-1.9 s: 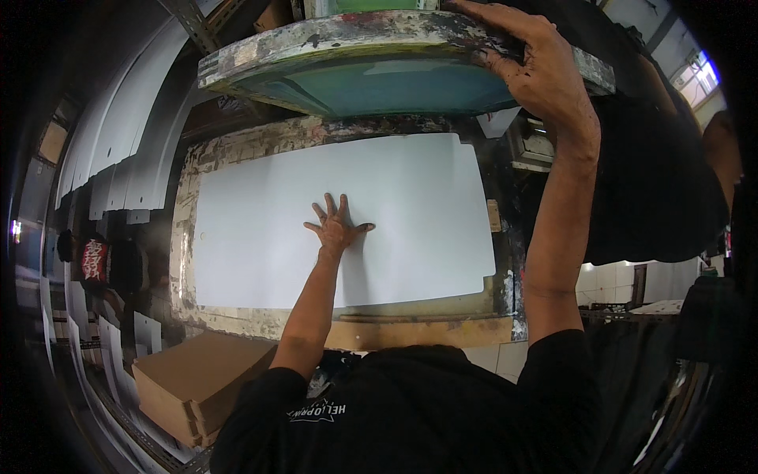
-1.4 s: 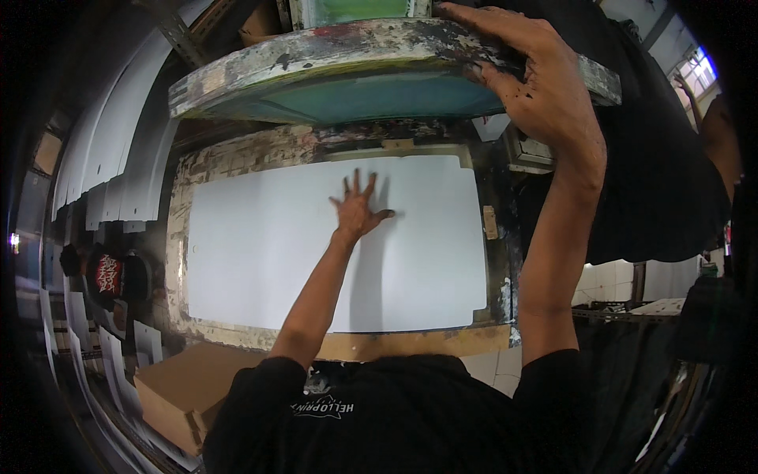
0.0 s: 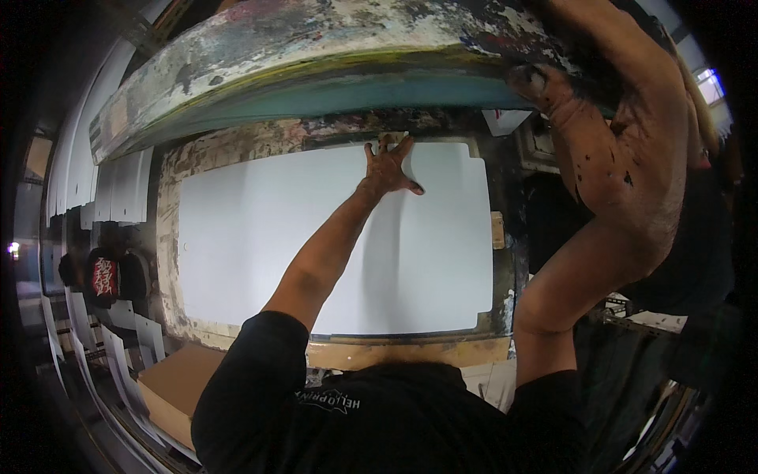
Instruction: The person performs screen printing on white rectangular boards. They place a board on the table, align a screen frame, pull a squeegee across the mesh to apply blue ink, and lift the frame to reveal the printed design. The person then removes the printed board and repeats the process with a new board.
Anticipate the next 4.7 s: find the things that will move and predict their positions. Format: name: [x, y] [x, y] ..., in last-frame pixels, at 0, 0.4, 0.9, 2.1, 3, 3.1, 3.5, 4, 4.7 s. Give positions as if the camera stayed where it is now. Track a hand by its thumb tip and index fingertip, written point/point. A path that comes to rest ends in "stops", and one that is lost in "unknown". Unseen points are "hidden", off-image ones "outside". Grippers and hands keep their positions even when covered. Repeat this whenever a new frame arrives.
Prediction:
white rectangular board: [335, 239] [330, 240] [337, 240] [307, 255] [324, 238] [327, 238] [328, 243] [327, 241] [281, 252]
screen printing frame with green mesh: [359, 73] [313, 85] [370, 107] [336, 184] [346, 177] [358, 173] [367, 178] [365, 167] [379, 174]
left hand: [417, 196]/[409, 137] [414, 190]/[379, 156] [410, 207]/[377, 161] [419, 187]/[386, 147] [409, 131]/[382, 125] [410, 128]/[386, 116] [421, 127]/[405, 106] [379, 126]/[362, 115] [335, 243]/[305, 222]
right hand: [526, 86]/outside [526, 83]/outside [520, 74]/outside [521, 214]/[498, 143] [514, 209]/[494, 129] [521, 207]/[501, 120] [524, 215]/[506, 124] [517, 205]/[501, 114] [516, 183]/[507, 97]

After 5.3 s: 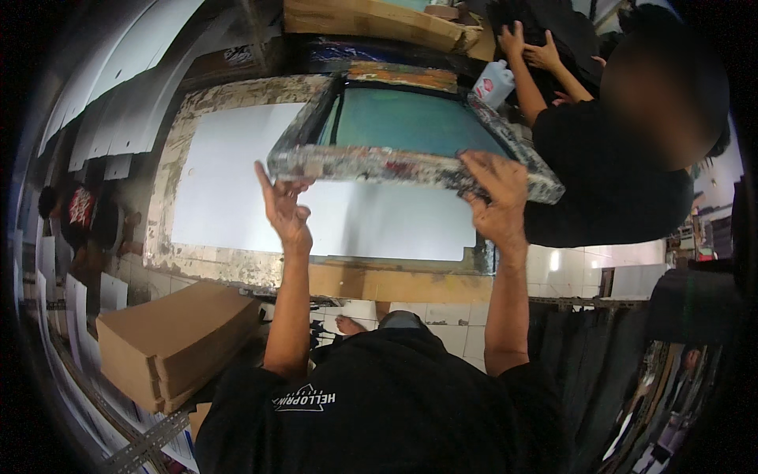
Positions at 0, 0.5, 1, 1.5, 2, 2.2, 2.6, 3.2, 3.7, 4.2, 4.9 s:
screen printing frame with green mesh: [405, 128] [396, 166] [388, 175] [389, 175] [397, 167] [397, 168] [398, 167] [390, 166] [390, 182] [394, 180] [412, 104]
wooden squeegee: [403, 77] [403, 77] [399, 83] [400, 95] [405, 199] [404, 239] [406, 228] [402, 184] [402, 118] [415, 91] [415, 68]
left hand: [312, 204]/[263, 162] [331, 254]/[298, 234] [340, 263]/[304, 250] [339, 264]/[307, 249] [337, 260]/[307, 243] [340, 256]/[308, 239] [337, 257]/[309, 238] [333, 267]/[311, 244] [334, 270]/[311, 250] [332, 271]/[305, 253] [272, 155]/[234, 144]
right hand: [472, 194]/[466, 156] [430, 239]/[424, 203] [399, 91]/[393, 69] [398, 104]/[388, 91] [407, 207]/[394, 191] [410, 241]/[395, 223] [407, 234]/[391, 204] [405, 197]/[399, 165] [401, 126]/[395, 98] [393, 100]/[389, 71] [489, 140]/[468, 89]

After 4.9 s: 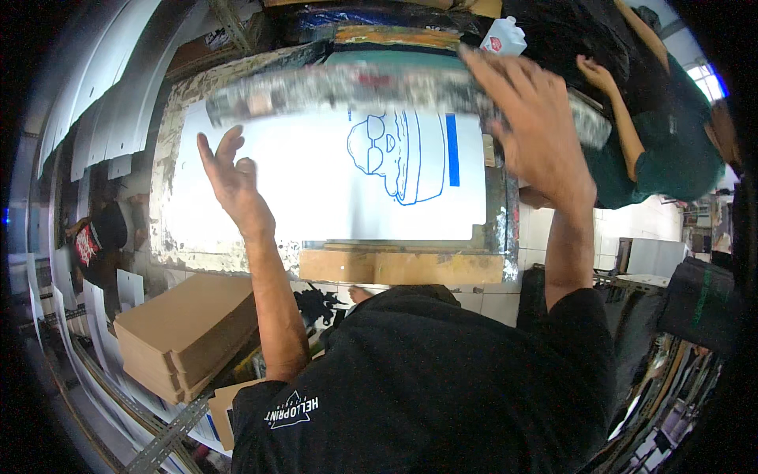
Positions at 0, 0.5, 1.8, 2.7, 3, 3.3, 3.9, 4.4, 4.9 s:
white rectangular board: [329, 169] [327, 154] [321, 156] [316, 159] [315, 156] [309, 164] [283, 194] [243, 199] [243, 199]
screen printing frame with green mesh: [397, 81] [409, 36] [400, 35] [388, 36] [397, 29] [390, 32] [392, 37] [393, 37] [411, 30]
left hand: [244, 157]/[208, 145] [252, 222]/[265, 236] [257, 224]/[268, 236] [256, 224]/[269, 234] [256, 221]/[271, 230] [267, 217]/[272, 216] [229, 262]/[225, 259] [242, 296]/[242, 301] [334, 340]/[330, 340]
right hand: [496, 120]/[465, 59] [519, 53]/outside [505, 48]/outside [504, 47]/outside [511, 38]/outside [520, 41]/outside [520, 27]/outside [516, 23]/outside [516, 25]/outside

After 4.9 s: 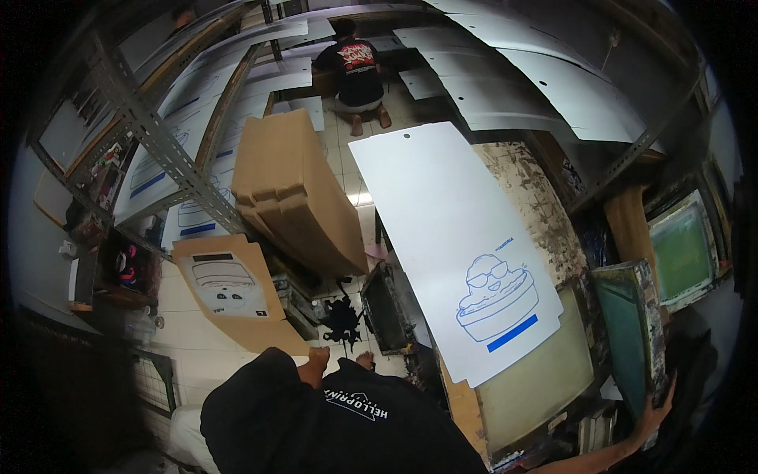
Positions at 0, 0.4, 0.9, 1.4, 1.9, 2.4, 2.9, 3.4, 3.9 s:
screen printing frame with green mesh: [630, 338] [632, 337] [632, 340] [633, 340] [631, 353] [629, 344] [631, 342] [634, 338] [619, 355]
left hand: [329, 355]/[327, 351] [338, 334]/[326, 326] [326, 343]/[317, 343] [362, 323]/[357, 324] [422, 331]/[415, 332] [350, 317]/[346, 322] [401, 287]/[396, 279] [420, 318]/[415, 317] [438, 313]/[436, 311]
right hand: [653, 387]/[674, 373] [657, 386]/[677, 370] [648, 392]/[671, 374] [640, 385]/[667, 367] [633, 383]/[664, 369] [637, 390]/[666, 373] [640, 392]/[667, 373] [648, 390]/[674, 369] [624, 405]/[652, 386]

